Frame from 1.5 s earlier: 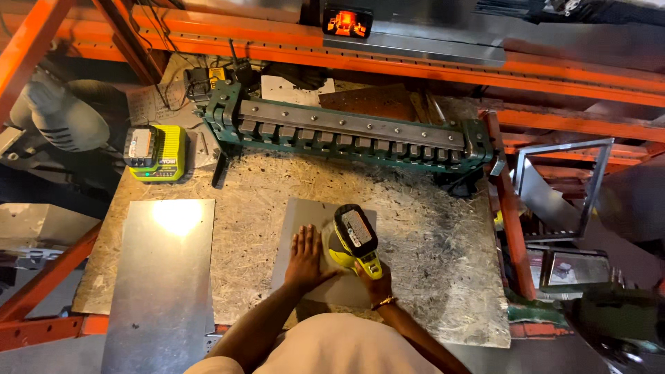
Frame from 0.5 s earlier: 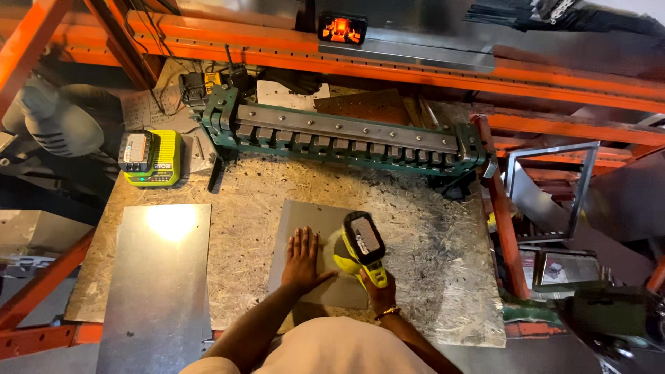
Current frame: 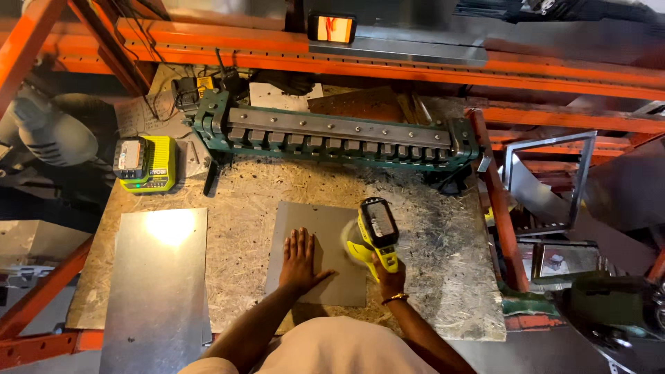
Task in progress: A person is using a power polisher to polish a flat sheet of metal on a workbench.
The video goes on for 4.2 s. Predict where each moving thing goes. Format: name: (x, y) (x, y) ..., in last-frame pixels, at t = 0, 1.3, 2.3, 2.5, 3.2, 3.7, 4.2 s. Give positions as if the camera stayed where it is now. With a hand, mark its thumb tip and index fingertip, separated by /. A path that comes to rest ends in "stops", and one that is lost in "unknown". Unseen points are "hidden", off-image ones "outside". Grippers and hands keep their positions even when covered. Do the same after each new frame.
yellow-green cordless polisher: (374, 236) (367, 241) (359, 232) (363, 229) (358, 233) (352, 227) (350, 235)
right hand: (371, 254)/(377, 258) (368, 264)/(371, 268) (358, 251)/(364, 251) (362, 249)/(367, 253) (356, 253)/(361, 254) (352, 247)/(358, 249) (349, 257)/(354, 254)

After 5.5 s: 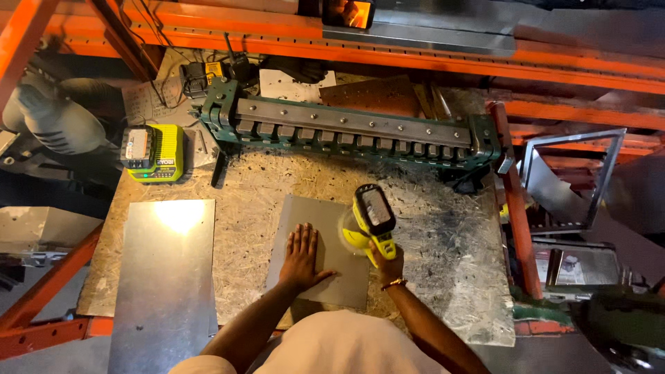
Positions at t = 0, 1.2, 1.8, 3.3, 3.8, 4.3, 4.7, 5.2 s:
yellow-green cordless polisher: (370, 221) (369, 236) (368, 232) (347, 230) (355, 223) (356, 224) (352, 212) (357, 221)
left hand: (337, 274)/(315, 230) (339, 272)/(316, 228) (336, 277)/(314, 230) (331, 267)/(297, 224) (324, 275)/(304, 222) stops
right hand: (367, 242)/(373, 242) (367, 257)/(373, 257) (367, 253)/(372, 249) (347, 255)/(354, 249) (355, 245)/(361, 246) (356, 244)/(362, 241) (353, 233)/(359, 233) (357, 243)/(362, 244)

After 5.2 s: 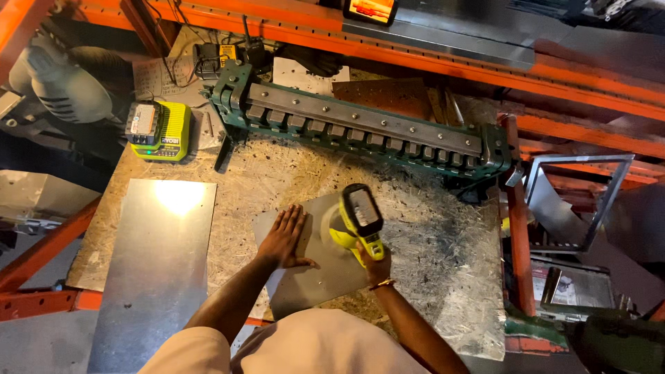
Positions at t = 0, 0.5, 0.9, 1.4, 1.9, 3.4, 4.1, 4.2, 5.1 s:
yellow-green cordless polisher: (357, 220) (355, 214) (360, 216) (362, 210) (359, 214) (352, 208) (353, 214) stops
right hand: (355, 242)/(360, 244) (351, 236)/(357, 236) (355, 237)/(363, 237) (360, 231)/(367, 235) (357, 234)/(363, 234) (352, 231)/(356, 227) (351, 234)/(358, 235) (349, 232)/(355, 234) (348, 237)/(353, 238)

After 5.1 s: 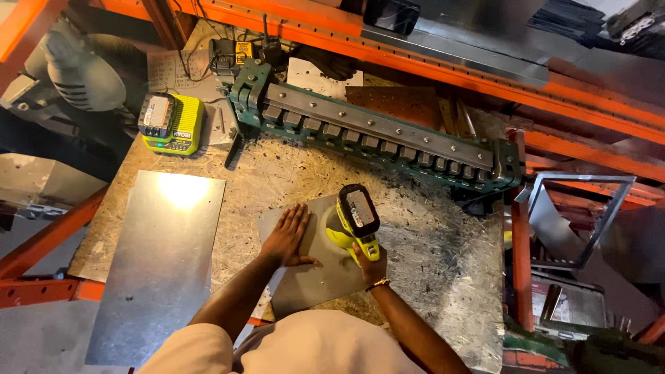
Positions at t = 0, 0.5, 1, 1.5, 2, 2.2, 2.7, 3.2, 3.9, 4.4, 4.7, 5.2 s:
yellow-green cordless polisher: (354, 221) (338, 227) (357, 224) (353, 221) (364, 223) (361, 229) (378, 246) (370, 245) (375, 241) (374, 241) (384, 231) (352, 238)
left hand: (319, 269)/(311, 212) (319, 270)/(311, 213) (320, 269)/(311, 211) (319, 268)/(311, 211) (320, 275)/(314, 216) (320, 280)/(315, 221) (324, 278)/(317, 221) (332, 276)/(302, 250) (336, 287)/(309, 251) (341, 292)/(309, 251) (337, 294)/(306, 250) (333, 295)/(308, 249)
right hand: (352, 242)/(357, 243) (339, 250)/(349, 245) (356, 246)/(360, 252) (353, 243)/(359, 237) (361, 246)/(365, 252) (359, 251)/(364, 255) (372, 268)/(376, 279) (368, 268)/(372, 269) (377, 264)/(380, 261) (374, 265)/(378, 266) (380, 258)/(380, 259) (355, 264)/(358, 266)

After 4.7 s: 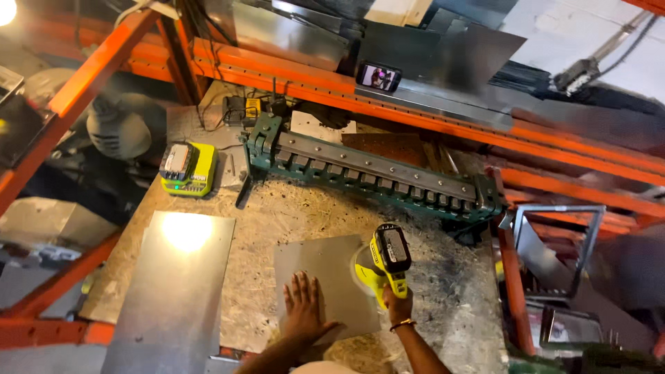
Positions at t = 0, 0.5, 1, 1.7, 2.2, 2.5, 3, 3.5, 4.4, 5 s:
yellow-green cordless polisher: (387, 260) (356, 268) (354, 261) (323, 261) (331, 244) (327, 242) (328, 253) (307, 237) (295, 255) (303, 281)
small dull gray metal sheet: (325, 288) (324, 285) (319, 288) (323, 287) (318, 299) (320, 301) (318, 295) (320, 294) (329, 290) (332, 289)
left hand: (344, 323)/(314, 277) (340, 324)/(317, 275) (384, 301)/(364, 284) (324, 297)/(324, 295) (335, 277)/(335, 271) (332, 270)/(327, 271) (331, 281)/(331, 277) (314, 261)/(311, 263) (302, 280)/(296, 290) (307, 311)/(300, 321)
right hand: (384, 287)/(384, 288) (359, 294)/(362, 296) (351, 287)/(354, 282) (341, 327)/(352, 293) (332, 327)/(350, 292) (328, 335)/(352, 290) (327, 331)/(349, 287) (328, 332)/(354, 284) (333, 329)/(358, 286) (333, 322)/(363, 282)

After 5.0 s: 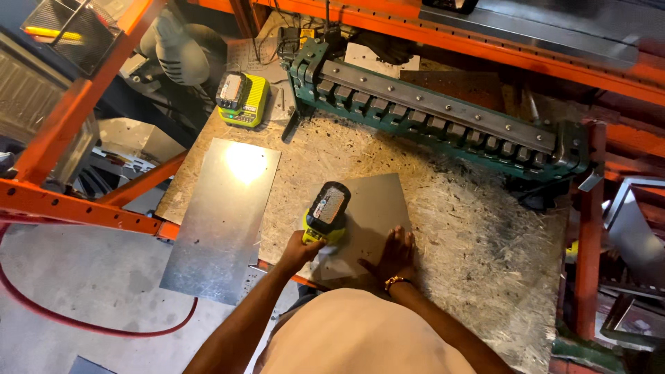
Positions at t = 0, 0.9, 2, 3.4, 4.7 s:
yellow-green cordless polisher: (326, 214) (348, 207) (396, 182) (334, 188) (344, 234)
left hand: (327, 242)/(320, 249) (348, 235)/(340, 243) (397, 205)/(387, 206) (336, 211)/(330, 217) (341, 263)/(336, 266)
right hand: (357, 261)/(392, 228) (361, 265)/(395, 225) (359, 265)/(395, 225) (360, 261)/(399, 225) (372, 258)/(400, 219)

